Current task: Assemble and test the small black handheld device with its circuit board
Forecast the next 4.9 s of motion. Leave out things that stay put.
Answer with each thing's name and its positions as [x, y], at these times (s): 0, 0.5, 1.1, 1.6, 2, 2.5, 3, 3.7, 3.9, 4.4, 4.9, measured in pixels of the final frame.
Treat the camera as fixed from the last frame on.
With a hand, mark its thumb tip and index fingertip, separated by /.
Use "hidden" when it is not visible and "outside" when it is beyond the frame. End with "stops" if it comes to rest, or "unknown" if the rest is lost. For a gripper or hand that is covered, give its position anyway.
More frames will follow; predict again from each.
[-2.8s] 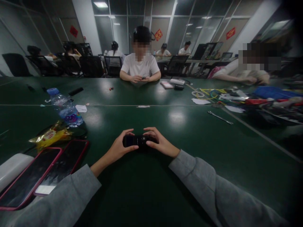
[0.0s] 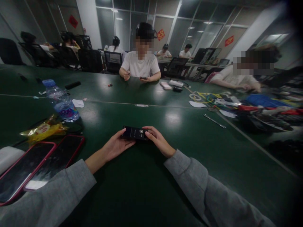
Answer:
right hand: [146, 132]/[143, 128] [147, 132]/[143, 130] [147, 131]/[144, 130] [148, 132]/[144, 128] [148, 132]/[145, 128] [150, 130]/[146, 127] [150, 130]/[146, 127] [150, 130]/[146, 128] [150, 130]/[146, 128] [148, 131]/[143, 130] [141, 143]/[141, 130]

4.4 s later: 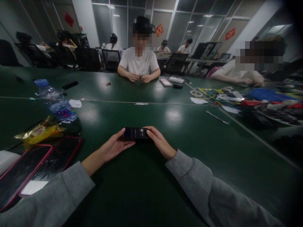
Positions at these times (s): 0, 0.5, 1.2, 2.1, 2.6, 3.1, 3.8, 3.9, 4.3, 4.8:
right hand: [148, 130]/[143, 128] [140, 142]/[140, 129] [140, 143]/[141, 125] [148, 131]/[145, 126] stops

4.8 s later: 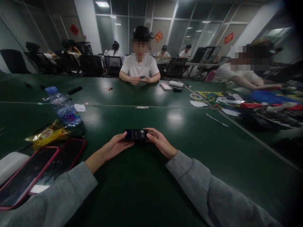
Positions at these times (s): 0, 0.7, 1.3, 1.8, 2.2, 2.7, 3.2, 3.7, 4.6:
black handheld device casing: [136, 135] [136, 136] [137, 136] [139, 135] [142, 129] [150, 124] [148, 127] [148, 127] [141, 131]
green circuit board with small screen: hidden hidden hidden hidden [134, 139] [137, 136] [140, 140] [139, 141] [136, 141]
left hand: [127, 133]/[132, 132] [127, 134]/[132, 132] [126, 133]/[131, 133] [125, 130]/[132, 133] [127, 132]/[132, 131] [129, 134]/[131, 130] [135, 147]/[135, 136] [134, 147]/[133, 138] [132, 144]/[128, 130]
right hand: [147, 135]/[145, 130] [147, 136]/[145, 130] [142, 146]/[143, 130] [142, 143]/[143, 131] [147, 136]/[148, 126] [152, 130]/[155, 122] [151, 132]/[153, 123] [151, 133]/[153, 122] [147, 139]/[147, 125]

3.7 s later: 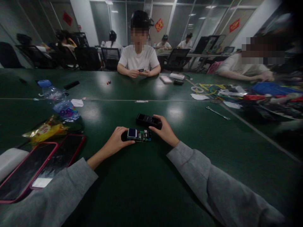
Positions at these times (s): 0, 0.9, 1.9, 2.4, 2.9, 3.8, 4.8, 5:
black handheld device casing: [148, 120] [140, 125] [138, 129] [137, 131] [137, 132] [137, 134] [139, 130] [139, 130]
left hand: [134, 141]/[132, 132] [131, 138]/[128, 124] [132, 140]/[126, 121] [132, 140]/[127, 121] [133, 139]/[131, 123] stops
right hand: [151, 127]/[153, 116] [147, 133]/[147, 119] [145, 137]/[143, 123] [144, 140]/[142, 126] [144, 141]/[142, 127] [145, 140]/[143, 128] stops

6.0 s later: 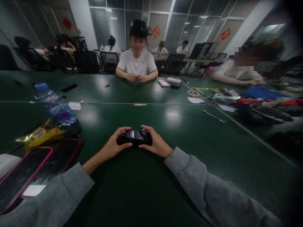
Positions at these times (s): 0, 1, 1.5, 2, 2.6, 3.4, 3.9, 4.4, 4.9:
black handheld device casing: [136, 136] [151, 119] [145, 124] [143, 126] [142, 124] [138, 133] [136, 137] [136, 136] [134, 136]
right hand: [141, 147]/[142, 126] [151, 127]/[156, 118] [148, 131]/[149, 120] [147, 131]/[149, 120] [148, 130]/[149, 119] [146, 140]/[145, 126] [144, 144]/[142, 131] [143, 146]/[142, 129] [140, 144]/[135, 130]

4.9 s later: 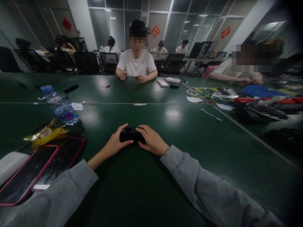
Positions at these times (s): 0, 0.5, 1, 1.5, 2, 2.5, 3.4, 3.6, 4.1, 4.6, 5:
left hand: [132, 142]/[128, 124] [130, 141]/[131, 128] [128, 141]/[129, 131] [133, 144]/[126, 122] [125, 130]/[129, 129] stops
right hand: [140, 142]/[135, 129] [139, 145]/[136, 131] [142, 143]/[138, 132] [146, 138]/[139, 129] [144, 138]/[138, 132] [140, 138]/[141, 124] [141, 138]/[141, 127] [141, 139]/[141, 127] [140, 141]/[139, 126] [140, 140]/[139, 127] [143, 132]/[141, 124]

